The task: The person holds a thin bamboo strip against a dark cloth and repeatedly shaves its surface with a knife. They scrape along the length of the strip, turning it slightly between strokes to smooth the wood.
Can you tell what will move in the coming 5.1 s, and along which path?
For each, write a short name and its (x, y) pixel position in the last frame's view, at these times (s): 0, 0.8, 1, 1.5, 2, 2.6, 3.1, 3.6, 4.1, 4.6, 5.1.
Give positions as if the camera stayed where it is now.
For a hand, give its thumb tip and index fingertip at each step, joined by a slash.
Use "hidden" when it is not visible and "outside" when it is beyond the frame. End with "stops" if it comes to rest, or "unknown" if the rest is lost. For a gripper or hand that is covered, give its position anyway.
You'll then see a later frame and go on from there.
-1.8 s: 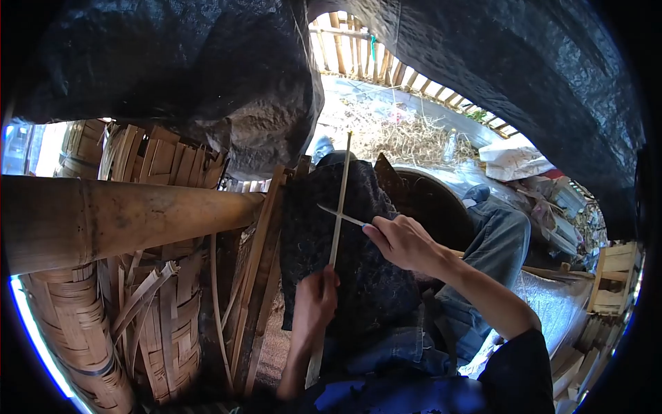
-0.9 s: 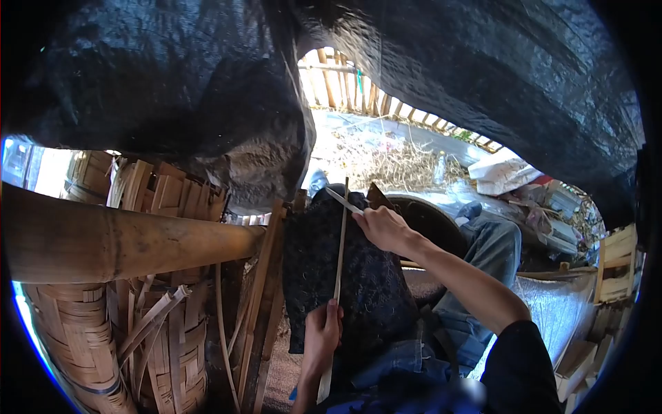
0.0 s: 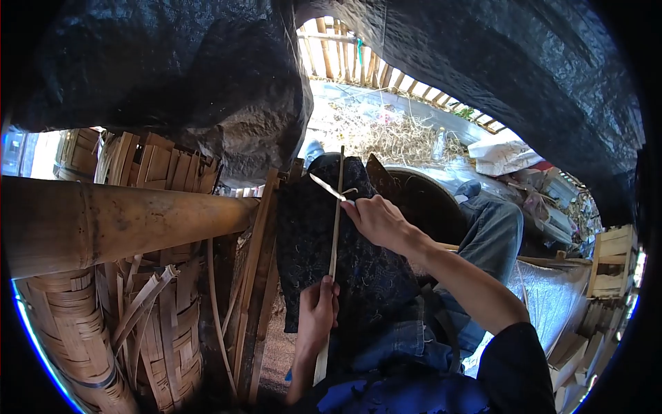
small knife with blue handle: (340, 198) (345, 160) (373, 158) (343, 170) (355, 210) (338, 171) (354, 203) (353, 224) (351, 247) (343, 244) (331, 225)
right hand: (345, 204)/(366, 220) (344, 161)/(363, 180) (359, 163)/(367, 179) (349, 176)/(363, 193) (367, 213)/(382, 227) (347, 176)/(363, 189) (365, 210)/(374, 214) (359, 154)/(370, 165) (360, 253)/(380, 259) (350, 251)/(375, 258) (332, 232)/(359, 243)

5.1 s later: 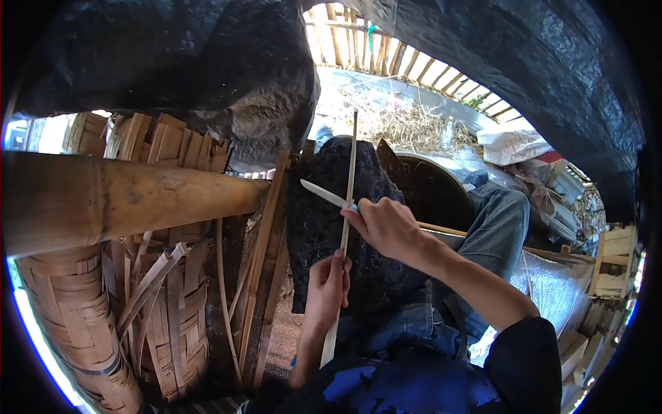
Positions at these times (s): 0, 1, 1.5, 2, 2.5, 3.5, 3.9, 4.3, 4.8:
small knife with blue handle: (343, 204) (359, 182) (354, 183) (365, 202) (368, 152) (354, 193) (355, 195) (354, 192) (351, 164)
left hand: (337, 249)/(349, 272) (337, 237)/(350, 258) (341, 244)/(352, 263) (339, 244)/(351, 265) (333, 246)/(345, 266) (323, 248)/(332, 259) stops
right hand: (345, 211)/(371, 223) (370, 187)/(385, 202) (359, 192)/(377, 205) (372, 209)/(391, 221) (370, 157)/(382, 173) (363, 197)/(383, 213) (361, 200)/(386, 212) (358, 196)/(383, 209) (359, 166)/(378, 184)

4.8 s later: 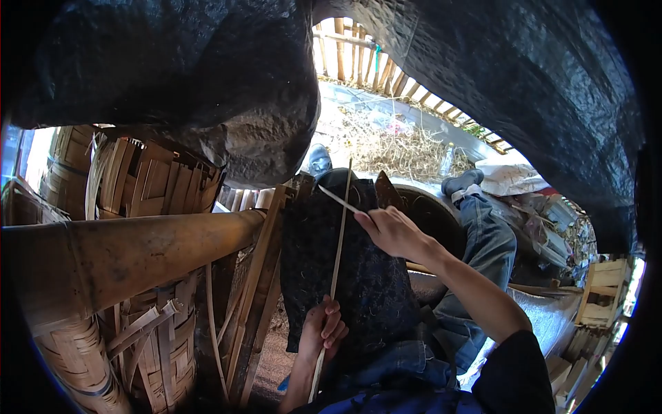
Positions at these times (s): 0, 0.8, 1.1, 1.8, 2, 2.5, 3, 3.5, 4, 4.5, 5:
thin bamboo strip: (335, 276) (334, 277) (333, 278) (335, 276) (335, 279) (334, 272) (341, 281) (348, 287) (351, 282) (337, 276) (334, 277)
small knife with blue handle: (352, 208) (352, 246) (352, 264) (358, 227) (363, 187) (373, 241) (361, 281) (368, 270) (366, 256) (362, 255) (353, 244)
left hand: (320, 296)/(331, 312) (319, 295)/(330, 310) (320, 295)/(330, 310) (322, 295)/(334, 311) (321, 295)/(333, 312) (333, 297)/(331, 311) (328, 305)/(344, 314) (348, 303)/(345, 310) (350, 303)/(347, 311) (332, 297)/(341, 305) (326, 294)/(339, 301)
right hand: (360, 213)/(377, 230) (390, 195)/(398, 216) (362, 268)/(381, 274) (365, 233)/(385, 245) (370, 195)/(381, 206) (386, 245)/(398, 252) (371, 293)/(387, 292) (376, 277)/(394, 283) (370, 266)/(391, 273) (371, 263)/(386, 269) (360, 253)/(384, 260)

